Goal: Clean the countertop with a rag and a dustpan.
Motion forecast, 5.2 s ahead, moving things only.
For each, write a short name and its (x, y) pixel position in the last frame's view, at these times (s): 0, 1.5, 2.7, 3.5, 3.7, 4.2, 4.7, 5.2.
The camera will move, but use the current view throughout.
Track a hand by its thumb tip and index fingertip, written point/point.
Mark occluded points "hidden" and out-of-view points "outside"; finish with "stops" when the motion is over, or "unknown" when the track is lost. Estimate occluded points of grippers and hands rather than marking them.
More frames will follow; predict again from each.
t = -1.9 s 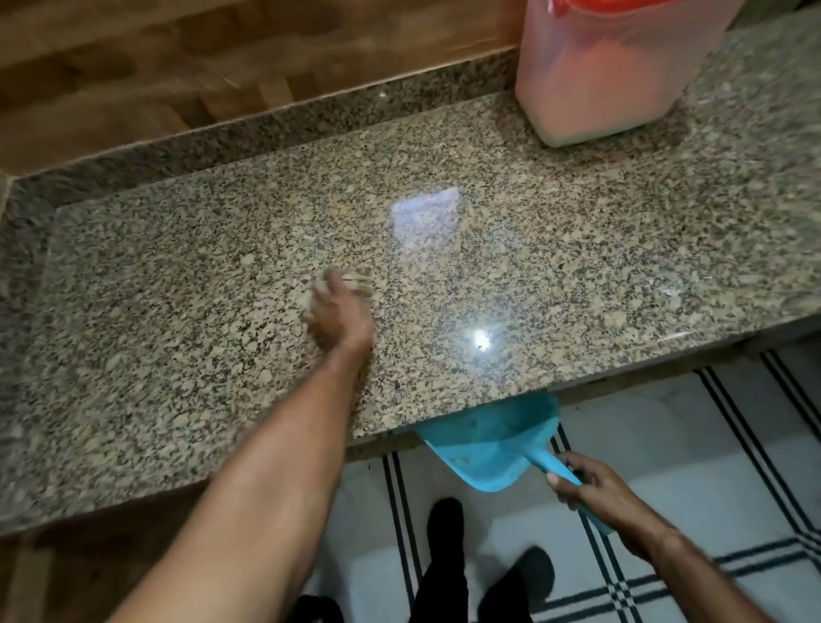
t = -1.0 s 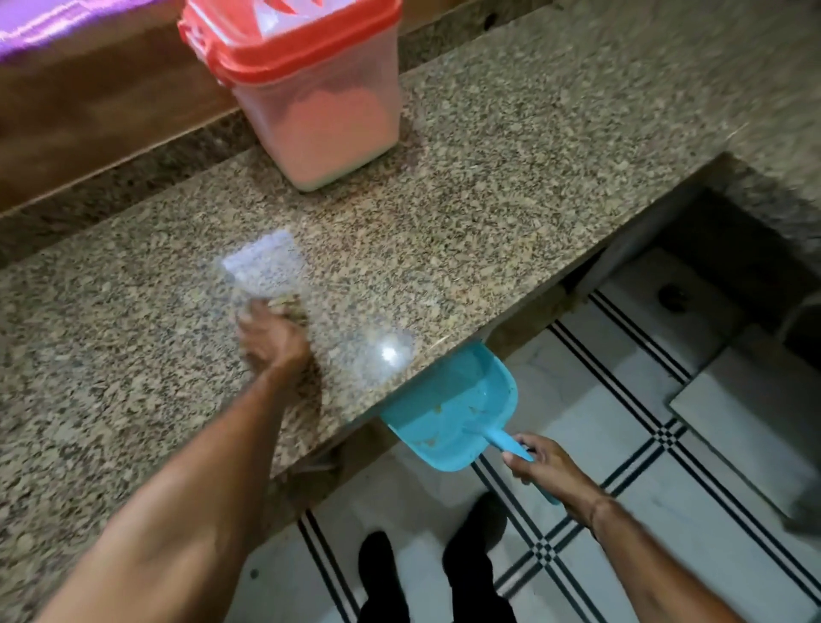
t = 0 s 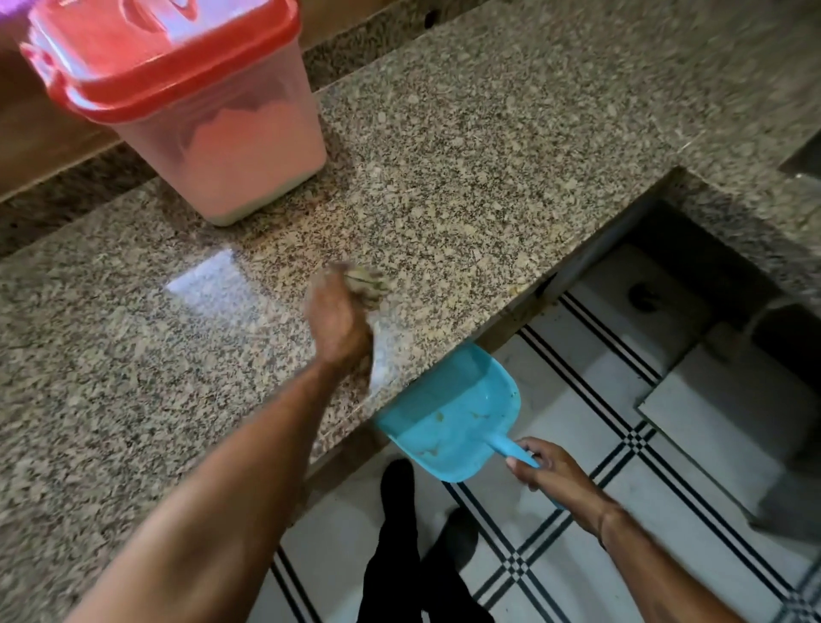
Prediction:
small frayed grey-beige rag: (363, 284) (499, 255) (470, 306) (335, 289) (397, 321) (359, 400) (270, 394) (226, 482)
blue plastic dustpan: (453, 415) (512, 373) (494, 393) (460, 454) (458, 463) (445, 470) (427, 473) (433, 516)
left hand: (360, 274)/(356, 271) (502, 246)/(510, 244) (473, 288)/(466, 307) (334, 272)/(338, 271) (398, 308)/(407, 313) (358, 390)/(369, 385) (251, 381)/(266, 367) (215, 504)/(202, 495)
right hand: (509, 463)/(507, 462) (545, 428)/(549, 431) (530, 454)/(531, 461) (504, 524)/(504, 532) (497, 533)/(496, 541) (481, 553)/(482, 560) (476, 552)/(482, 558) (494, 575)/(500, 577)

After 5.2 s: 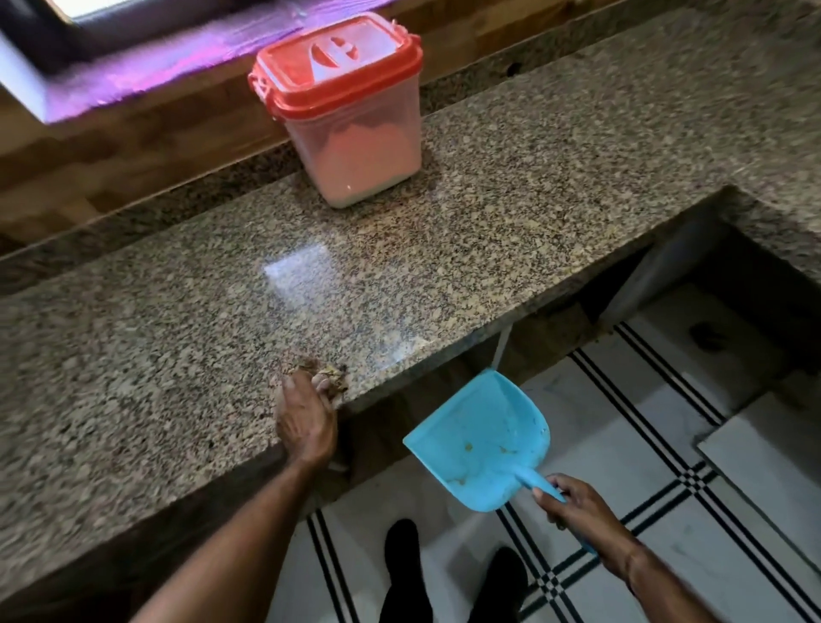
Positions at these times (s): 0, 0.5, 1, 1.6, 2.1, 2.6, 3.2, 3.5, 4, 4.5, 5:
small frayed grey-beige rag: (326, 380) (413, 338) (398, 324) (456, 336) (447, 338) (445, 335) (446, 355) (423, 329) (444, 331) (420, 437) outside
blue plastic dustpan: (482, 442) (477, 457) (466, 414) (465, 401) (463, 397) (463, 395) (474, 400) (470, 401) (462, 413) (441, 463) outside
left hand: (317, 393)/(308, 387) (404, 341)/(399, 335) (392, 314)/(395, 320) (448, 335)/(443, 328) (443, 335)/(439, 340) (443, 332)/(440, 323) (439, 357)/(438, 350) (417, 336)/(414, 332) (446, 325)/(440, 330) (415, 447)/(411, 440) outside
right hand: (533, 492)/(538, 501) (530, 507)/(535, 515) (515, 456)/(517, 461) (501, 431)/(508, 438) (495, 426)/(502, 436) (500, 426)/(504, 431) (504, 435)/(512, 446) (505, 437)/(512, 447) (501, 447)/(507, 457) (478, 503)/(489, 505) outside

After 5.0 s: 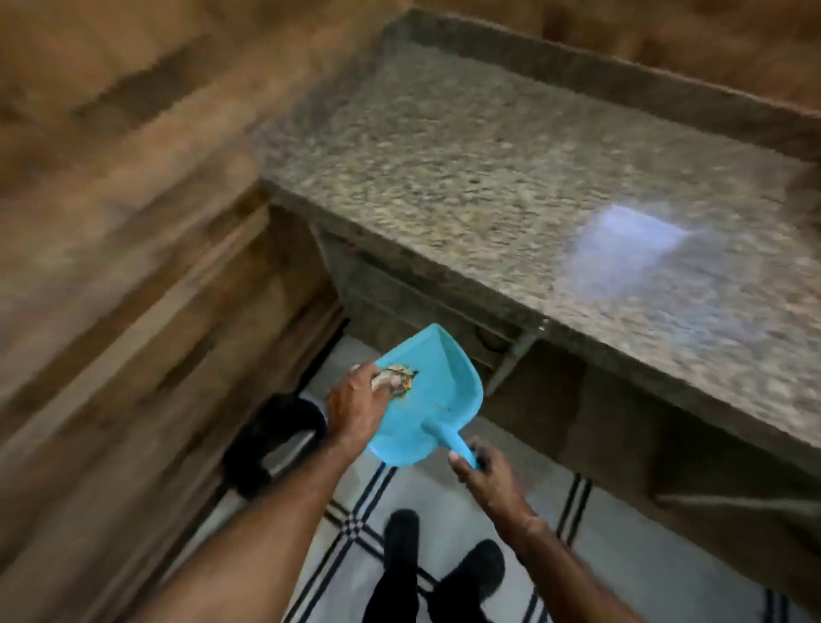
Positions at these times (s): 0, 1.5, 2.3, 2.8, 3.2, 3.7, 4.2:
small frayed grey-beige rag: (393, 380) (214, 454) (229, 466) (189, 413) (227, 318) (419, 212) (456, 226)
blue plastic dustpan: (423, 397) (251, 440) (246, 442) (141, 456) (141, 456) hidden hidden
left hand: (395, 380)/(383, 378) (208, 452)/(212, 462) (215, 460)/(229, 459) (154, 403)/(191, 406) (202, 285)/(226, 299) (415, 206)/(376, 198) (445, 233)/(453, 205)
right hand: (450, 457)/(457, 468) (272, 455)/(282, 452) (269, 456)/(280, 447) (197, 400)/(195, 409) (230, 296)/(247, 311) (440, 198)/(450, 190) (466, 239)/(467, 215)

